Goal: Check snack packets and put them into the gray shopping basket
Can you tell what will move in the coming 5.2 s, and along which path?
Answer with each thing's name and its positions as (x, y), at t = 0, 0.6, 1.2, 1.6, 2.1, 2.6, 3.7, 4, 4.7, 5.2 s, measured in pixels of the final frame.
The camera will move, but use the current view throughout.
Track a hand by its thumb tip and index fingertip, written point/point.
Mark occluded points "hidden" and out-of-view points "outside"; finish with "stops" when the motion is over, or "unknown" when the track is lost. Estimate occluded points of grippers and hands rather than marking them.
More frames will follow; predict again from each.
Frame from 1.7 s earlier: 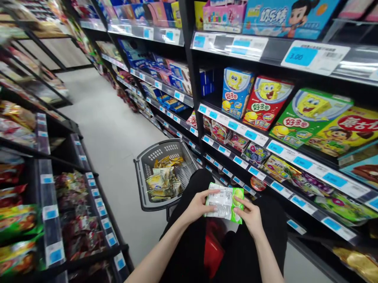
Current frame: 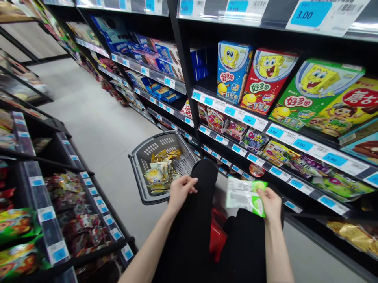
green QQ candy packet: (246, 196) (217, 214) (208, 218) (182, 215) (171, 184) hidden hidden hidden hidden hidden
green QQ candy packet: (345, 186) (345, 186) hidden hidden hidden hidden (345, 192) (347, 208) (241, 197) (241, 200)
left hand: (202, 182)/(198, 190) (203, 201)/(212, 203) (190, 224)/(195, 221) (175, 218)/(176, 202) (165, 175)/(164, 179) (189, 172)/(188, 170) (223, 212)/(225, 213) (257, 219)/(259, 209) (234, 200)/(234, 190) (234, 198)/(234, 201)
right hand: (251, 189)/(252, 193) (229, 232)/(221, 230) (222, 218)/(221, 218) (198, 223)/(195, 224) (205, 191)/(204, 183) (283, 226)/(279, 225) (356, 205)/(355, 205) (362, 222)/(357, 225) (250, 207)/(252, 190) (252, 207)/(250, 202)

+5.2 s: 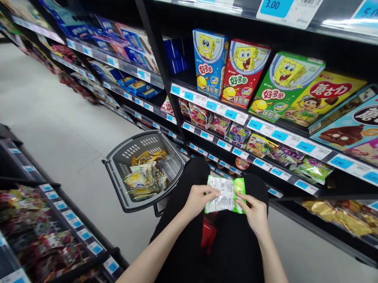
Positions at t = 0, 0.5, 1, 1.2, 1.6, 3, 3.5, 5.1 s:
green QQ candy packet: (225, 195) (227, 197) (228, 203) (230, 204) (225, 197) (226, 194) (225, 224) (153, 173)
left hand: (219, 194)/(220, 196) (220, 192)/(217, 199) (219, 194)/(213, 174) (217, 191)/(221, 190) (214, 189)/(210, 199) (211, 191)/(210, 192) (198, 199)/(201, 196) (156, 172)/(155, 171)
right hand: (237, 199)/(235, 195) (241, 192)/(238, 198) (246, 200)/(255, 191) (246, 198)/(250, 185) (239, 191)/(239, 189) (244, 199)/(246, 191) (257, 227)/(254, 235) unknown

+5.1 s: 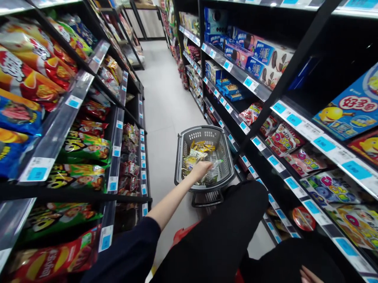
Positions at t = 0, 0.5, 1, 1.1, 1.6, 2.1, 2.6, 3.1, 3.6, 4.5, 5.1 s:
left hand: (215, 166)/(214, 164) (223, 178)/(222, 174) (243, 188)/(239, 186) (251, 202)/(248, 198) outside outside/(319, 267) outside/(303, 268) outside (305, 282)/outside outside/(279, 276) outside/(286, 264)

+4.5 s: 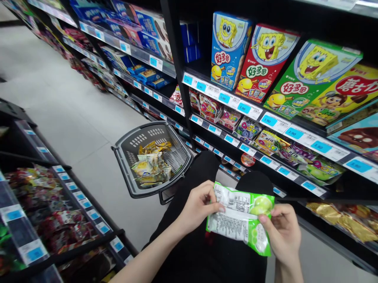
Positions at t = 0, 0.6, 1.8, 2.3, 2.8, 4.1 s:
green QQ candy packet: (240, 217) (241, 217) (243, 216) (242, 207) (248, 206) (252, 249)
left hand: (227, 209)/(211, 206) (225, 211)/(217, 196) (218, 201)/(214, 197) (224, 203)/(217, 205) (230, 212)/(225, 212) (224, 209)/(240, 214)
right hand: (259, 215)/(272, 217) (261, 211)/(269, 206) (278, 233)/(267, 229) (260, 210)/(262, 197) (270, 200)/(270, 197) (275, 274)/(263, 282)

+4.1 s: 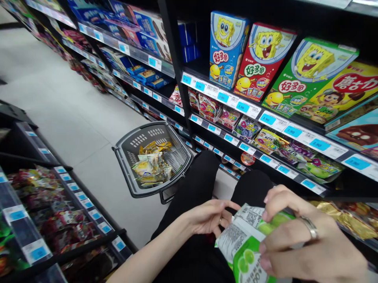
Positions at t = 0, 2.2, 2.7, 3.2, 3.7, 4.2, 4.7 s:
green QQ candy packet: (251, 245) (171, 167) (172, 163) (173, 158) (173, 154) (178, 163) (178, 163)
green QQ candy packet: (323, 168) hidden hidden hidden hidden hidden (338, 180)
left hand: (223, 207)/(239, 212) (172, 160)/(171, 158) unknown

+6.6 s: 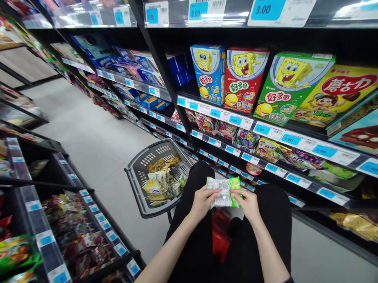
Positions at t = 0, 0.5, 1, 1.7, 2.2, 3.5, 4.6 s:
green QQ candy packet: (223, 192) (228, 191) (226, 195) (228, 196) (232, 205) (234, 204) (230, 190)
left hand: (219, 193)/(221, 190) (217, 193)/(217, 188) (212, 191)/(212, 196) (214, 188)/(208, 180) (222, 212)/(221, 210) (224, 211)/(223, 209) (220, 193)/(215, 190)
right hand: (232, 194)/(231, 191) (238, 191)/(236, 190) (237, 191)/(237, 194) (238, 192)/(241, 187) (242, 194)/(240, 191) (243, 193)/(242, 191) (242, 193)/(243, 183)

